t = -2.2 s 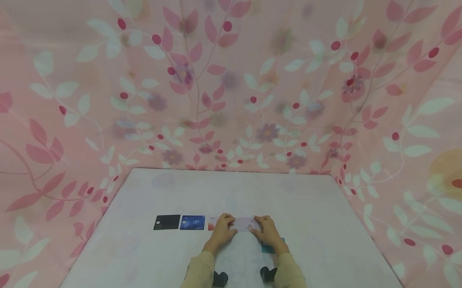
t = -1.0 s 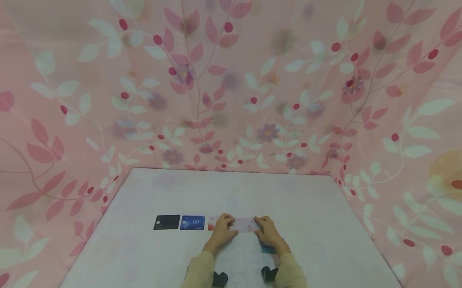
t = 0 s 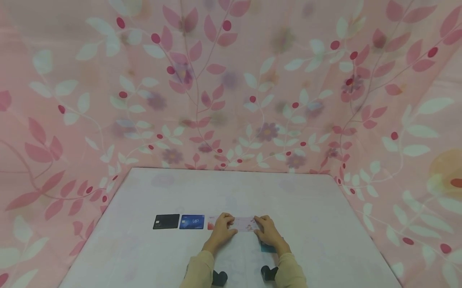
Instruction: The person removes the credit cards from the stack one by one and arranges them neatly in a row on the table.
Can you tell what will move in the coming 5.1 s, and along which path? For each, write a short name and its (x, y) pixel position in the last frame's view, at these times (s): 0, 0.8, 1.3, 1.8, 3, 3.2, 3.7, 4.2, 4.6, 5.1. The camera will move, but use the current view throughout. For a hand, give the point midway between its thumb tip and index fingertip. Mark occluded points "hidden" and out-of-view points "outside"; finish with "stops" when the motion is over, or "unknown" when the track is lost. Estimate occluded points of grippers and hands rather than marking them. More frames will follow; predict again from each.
teal credit card: (269, 246) (269, 246) (273, 244) (274, 244) (272, 244) (273, 244) (271, 247) (271, 242) (271, 235) (269, 228)
left hand: (234, 227) (245, 226) (265, 251) (264, 249) (261, 245) (261, 246) (262, 248) (260, 245) (261, 238) (259, 230)
right hand: (254, 226) (271, 231) (278, 249) (277, 247) (279, 245) (279, 247) (277, 248) (277, 244) (278, 237) (276, 230)

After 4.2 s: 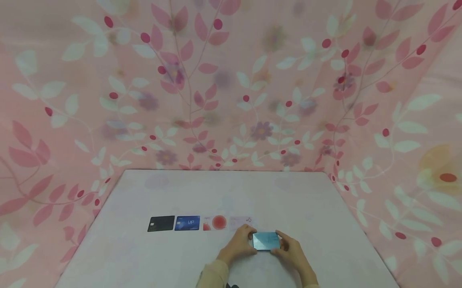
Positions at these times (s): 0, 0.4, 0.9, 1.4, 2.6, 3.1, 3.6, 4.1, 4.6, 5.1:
teal credit card: (266, 241) (267, 233) (265, 227) (264, 221) (263, 218) (263, 219) (263, 220) (264, 221) stops
left hand: (256, 244) (257, 237) (255, 230) (253, 224) stops
right hand: (272, 242) (274, 236) (272, 229) (270, 223) (269, 220) (269, 222) (269, 222) (270, 223) stops

